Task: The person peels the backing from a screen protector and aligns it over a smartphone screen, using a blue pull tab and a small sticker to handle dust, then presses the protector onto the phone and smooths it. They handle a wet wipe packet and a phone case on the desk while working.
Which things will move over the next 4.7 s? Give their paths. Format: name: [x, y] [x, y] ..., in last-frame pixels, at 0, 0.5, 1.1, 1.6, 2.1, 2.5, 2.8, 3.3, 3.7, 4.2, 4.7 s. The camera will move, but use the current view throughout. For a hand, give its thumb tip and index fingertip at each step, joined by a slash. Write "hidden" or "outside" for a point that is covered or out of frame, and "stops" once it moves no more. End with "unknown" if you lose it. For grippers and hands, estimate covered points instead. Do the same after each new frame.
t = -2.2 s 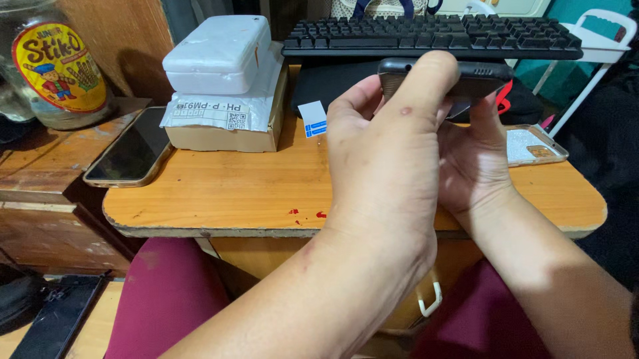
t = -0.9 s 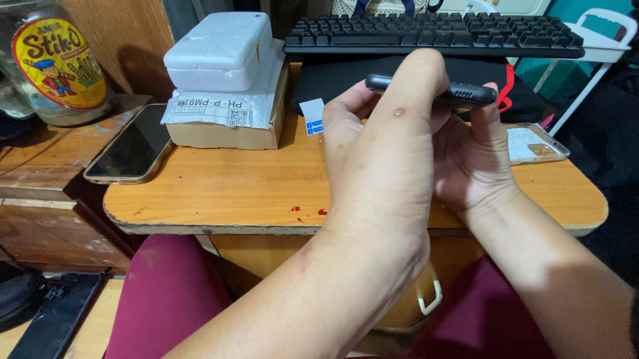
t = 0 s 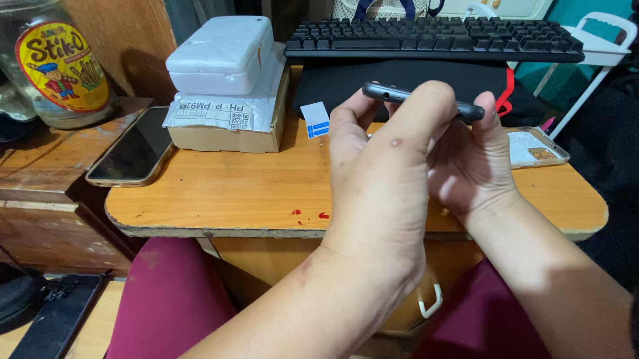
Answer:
black phone with blue pull tab: [419, 100] [417, 107] [416, 103] [425, 102] [415, 108] [421, 116] [403, 118] [389, 119] [376, 118] [374, 129] [373, 127]
left hand: [442, 101]/[384, 86] [450, 103]/[389, 90] [447, 98]/[393, 85] [454, 109]/[406, 83] [441, 110]/[410, 88] [408, 113]/[396, 89] [342, 99]/[377, 93] [380, 154]/[385, 125] [329, 124]/[345, 134] [283, 113]/[337, 136] [309, 120]/[335, 127]
right hand: [496, 101]/[422, 103] [497, 101]/[427, 104] [494, 109]/[427, 109] [494, 112]/[447, 93] [490, 110]/[448, 89] [478, 120]/[455, 84] [450, 127]/[449, 86] [419, 129]/[446, 84] [412, 134]/[436, 77] [410, 140]/[437, 84] [409, 139]/[433, 88]

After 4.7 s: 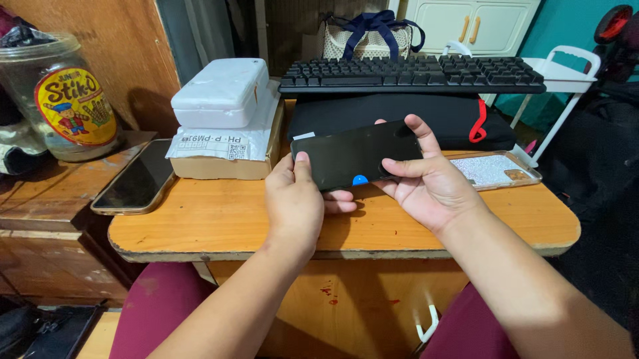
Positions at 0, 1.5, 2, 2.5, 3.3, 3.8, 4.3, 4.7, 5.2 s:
black phone with blue pull tab: [356, 156] [363, 156] [369, 171] [357, 165] [330, 150] [375, 153] [483, 156] [475, 154] [472, 155]
small white glue tube: hidden hidden hidden hidden [380, 175] [377, 195] stops
left hand: [299, 151]/[323, 156] [297, 145]/[325, 164] [331, 182]/[317, 131] [297, 154]/[316, 172] [273, 155]/[300, 163] [309, 150]/[333, 161] [369, 175]/[370, 163] [410, 174]/[389, 153] [413, 181]/[394, 159]
right hand: [389, 165]/[408, 120] [397, 164]/[418, 118] [402, 163]/[423, 117] [404, 131]/[390, 124] [405, 178]/[429, 143] [424, 136]/[423, 131] [546, 138]/[541, 139] [544, 140]/[540, 137] [540, 141]/[539, 134]

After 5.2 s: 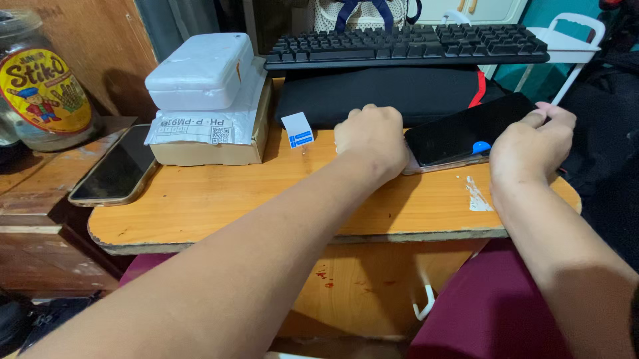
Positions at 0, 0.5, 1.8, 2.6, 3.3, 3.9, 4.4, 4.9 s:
black phone with blue pull tab: [469, 131] [450, 147] [481, 140] stops
dark phone with white back label: [117, 165] [117, 165] [117, 165] [107, 146] [82, 142] [266, 80] [334, 136] [334, 136]
tan phone case with white interior: [120, 172] [120, 172] [120, 172] [98, 147] [75, 144] [257, 80] [334, 140] [334, 140]
left hand: [406, 160]/[386, 138] [345, 134]/[341, 135] [183, 168]/[109, 132] [135, 176]/[133, 171] [131, 171]/outside [305, 146]/[236, 105] [332, 193]/[296, 117] [316, 193]/[286, 131]
right hand: [541, 113]/[540, 106] [517, 131]/[519, 114] [455, 106]/[459, 108] [455, 108]/[457, 109] [450, 109]/[453, 112] [449, 118]/[456, 126] [394, 99]/[388, 109] [404, 98]/[395, 129]

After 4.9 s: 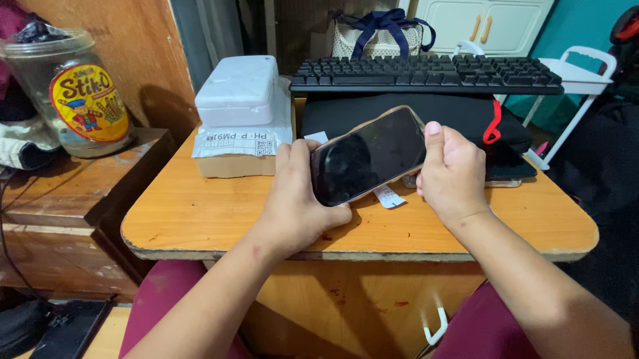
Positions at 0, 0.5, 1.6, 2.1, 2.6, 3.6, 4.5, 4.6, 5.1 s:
dark phone with white back label: [368, 157] [371, 162] [372, 169] [375, 170] [378, 162] [331, 118] [253, 131] [255, 131] [266, 127]
tan phone case with white interior: [371, 161] [373, 166] [374, 175] [379, 188] [390, 190] [365, 178] [387, 156] [394, 148] [458, 139]
left hand: [343, 208]/[318, 149] [346, 212]/[318, 155] [346, 218]/[327, 163] [346, 221]/[326, 161] [368, 215]/[331, 140] [344, 168]/[321, 142] [237, 118]/[285, 132] [238, 121]/[279, 130] [244, 121]/[295, 144]
right hand: [431, 123]/[419, 152] [436, 127]/[417, 153] [426, 131]/[408, 156] [425, 136]/[413, 160] [427, 128]/[415, 152] [398, 157]/[388, 138] [442, 129]/[430, 116] [452, 126]/[441, 111] [527, 130]/[532, 131]

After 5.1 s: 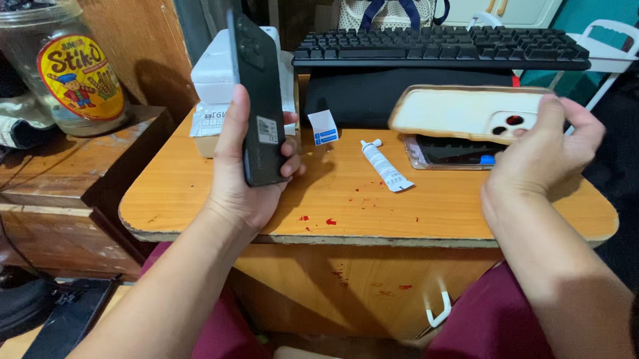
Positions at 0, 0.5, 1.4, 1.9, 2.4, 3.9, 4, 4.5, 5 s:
dark phone with white back label: [258, 100] [279, 103] [338, 126] [359, 135] [361, 145] [335, 137] [334, 137] [335, 138] [330, 139]
tan phone case with white interior: [471, 114] [476, 137] [478, 153] stops
left hand: [232, 91]/[291, 120] [262, 99]/[297, 125] [331, 146]/[333, 157] [349, 171]/[346, 166] [334, 188]/[332, 134] [310, 144]/[319, 129] [311, 144]/[317, 130] [302, 139]/[315, 138] [297, 133]/[310, 141]
right hand: [548, 105]/[553, 106] [520, 125]/[586, 118] [427, 106]/[459, 73] [414, 117]/[394, 85] [429, 119]/[413, 102] [417, 127]/[402, 114] [417, 129]/[402, 115] [412, 135]/[398, 120] [408, 140]/[394, 124]

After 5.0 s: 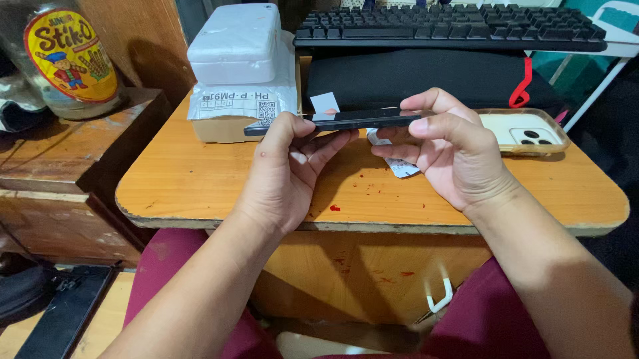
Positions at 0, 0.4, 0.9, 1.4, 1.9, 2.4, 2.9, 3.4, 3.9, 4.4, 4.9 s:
dark phone with white back label: [339, 122] [337, 118] [369, 120] [362, 114] [350, 117] [355, 114] [353, 117] [354, 117] [354, 118] [349, 121] [348, 124]
left hand: [306, 115]/[319, 124] [306, 111]/[315, 116] [365, 164]/[331, 68] [340, 136]/[325, 113] [293, 97]/[294, 123] [303, 108]/[311, 124] [302, 106]/[319, 119] [301, 106]/[317, 122] [301, 105]/[316, 121] [302, 108]/[316, 124] [304, 108]/[312, 131]
right hand: [422, 122]/[407, 106] [424, 123]/[408, 108] [426, 123]/[428, 71] [414, 104]/[448, 66] [401, 109]/[448, 82] [408, 105]/[448, 76] [413, 98]/[436, 81] [412, 99]/[438, 77] [422, 97]/[436, 85] [420, 94]/[422, 86] [423, 99]/[421, 101]

